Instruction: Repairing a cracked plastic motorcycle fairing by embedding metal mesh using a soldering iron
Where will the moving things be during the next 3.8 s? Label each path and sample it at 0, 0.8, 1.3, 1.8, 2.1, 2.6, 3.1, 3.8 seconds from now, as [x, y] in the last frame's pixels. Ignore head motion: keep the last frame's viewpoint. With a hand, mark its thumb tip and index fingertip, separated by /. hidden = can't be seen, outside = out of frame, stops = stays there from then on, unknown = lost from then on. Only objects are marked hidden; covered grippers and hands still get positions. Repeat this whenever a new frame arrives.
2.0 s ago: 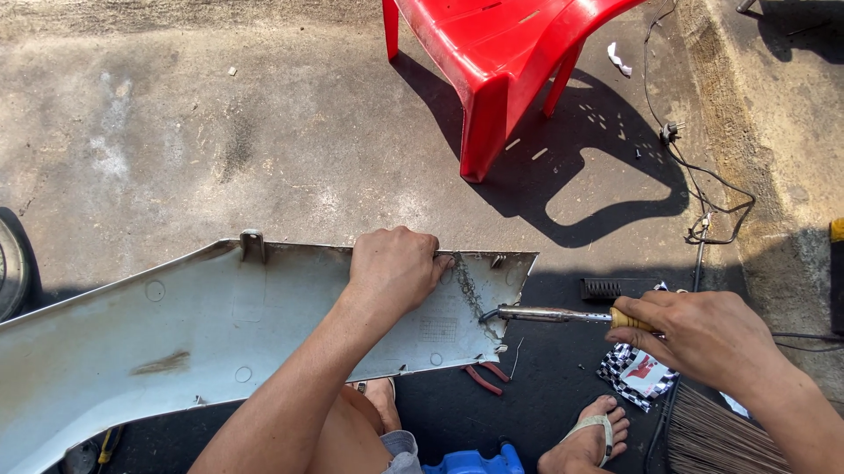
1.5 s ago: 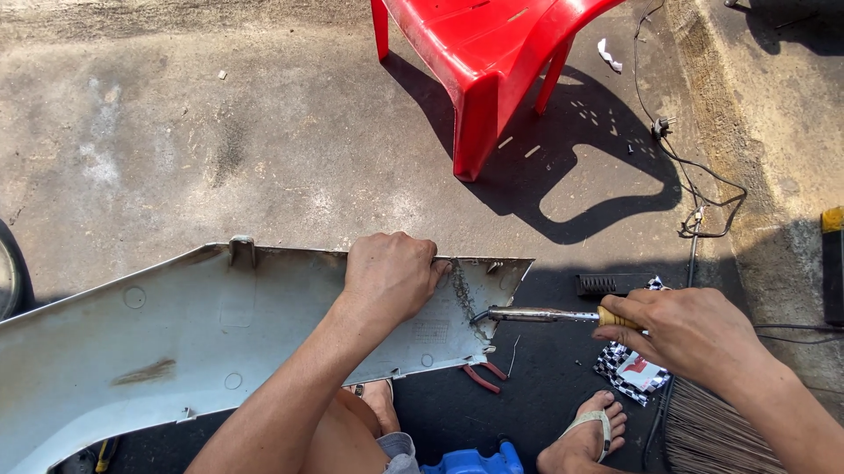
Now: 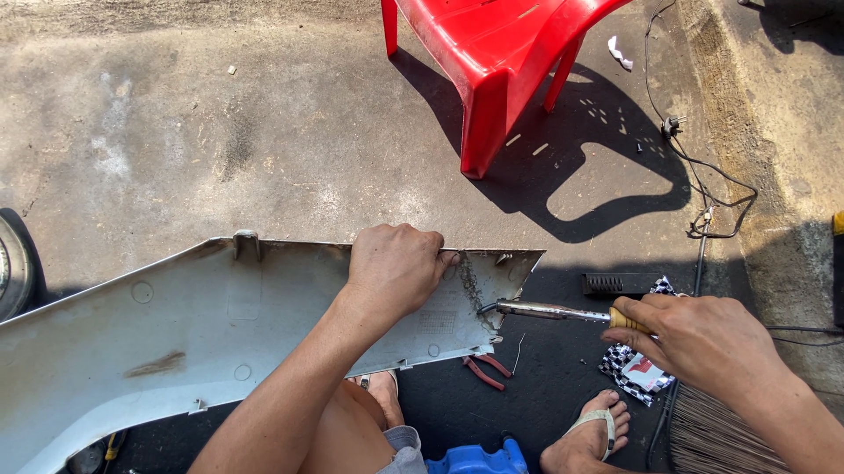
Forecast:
left hand: [451, 254]/[425, 259] [448, 249]/[423, 255] [459, 253]/[432, 257] [454, 249]/[429, 254] [458, 251]/[432, 255] [454, 250]/[429, 255] [447, 267]/[424, 256] [440, 269]/[419, 253]
right hand: [613, 338]/[632, 312] [616, 327]/[611, 289] [615, 324]/[613, 285] [614, 326]/[616, 290] [612, 327]/[613, 289] [613, 331]/[618, 297] stops

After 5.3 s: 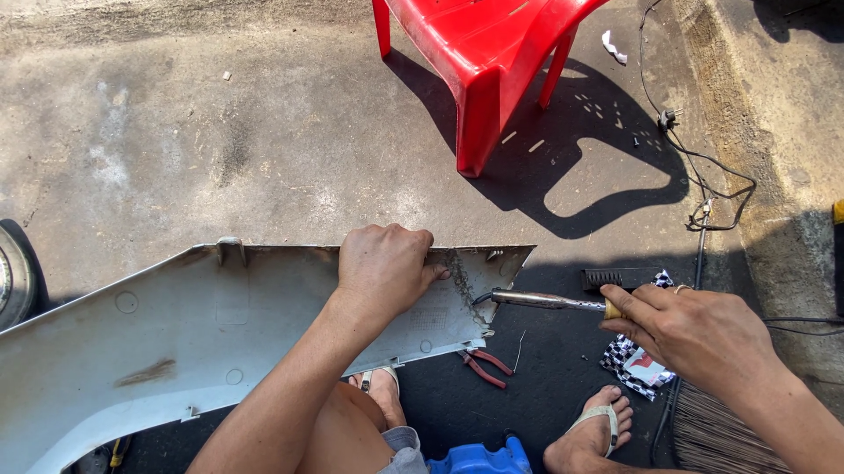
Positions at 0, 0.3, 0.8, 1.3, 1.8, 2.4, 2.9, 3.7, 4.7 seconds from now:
soldering iron with wooden handle: [574, 304] [576, 304] [584, 302] [570, 310] [577, 310] [575, 311] [572, 312] [573, 314] [590, 321]
right hand: [619, 327]/[617, 285] [620, 328]/[619, 284] [625, 326]/[626, 293] [608, 331]/[611, 296] [616, 331]/[617, 298] [614, 331]/[617, 300] [611, 332]/[615, 300] [613, 336]/[617, 301] [637, 345]/[637, 311]

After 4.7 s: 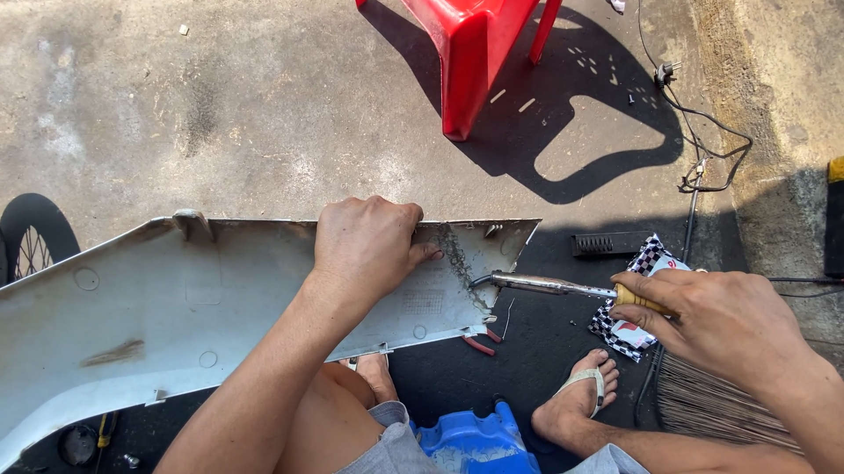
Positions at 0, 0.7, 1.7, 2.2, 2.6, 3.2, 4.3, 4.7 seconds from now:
soldering iron with wooden handle: [580, 290] [575, 302] [568, 316] [565, 315] [567, 314] [569, 310] [567, 308] [576, 283]
right hand: [628, 313]/[629, 278] [629, 349]/[632, 317] [618, 354]/[623, 322] [615, 352]/[618, 322] [615, 351]/[616, 319] [618, 349]/[621, 316] [622, 346]/[623, 308] [639, 295]/[624, 267]

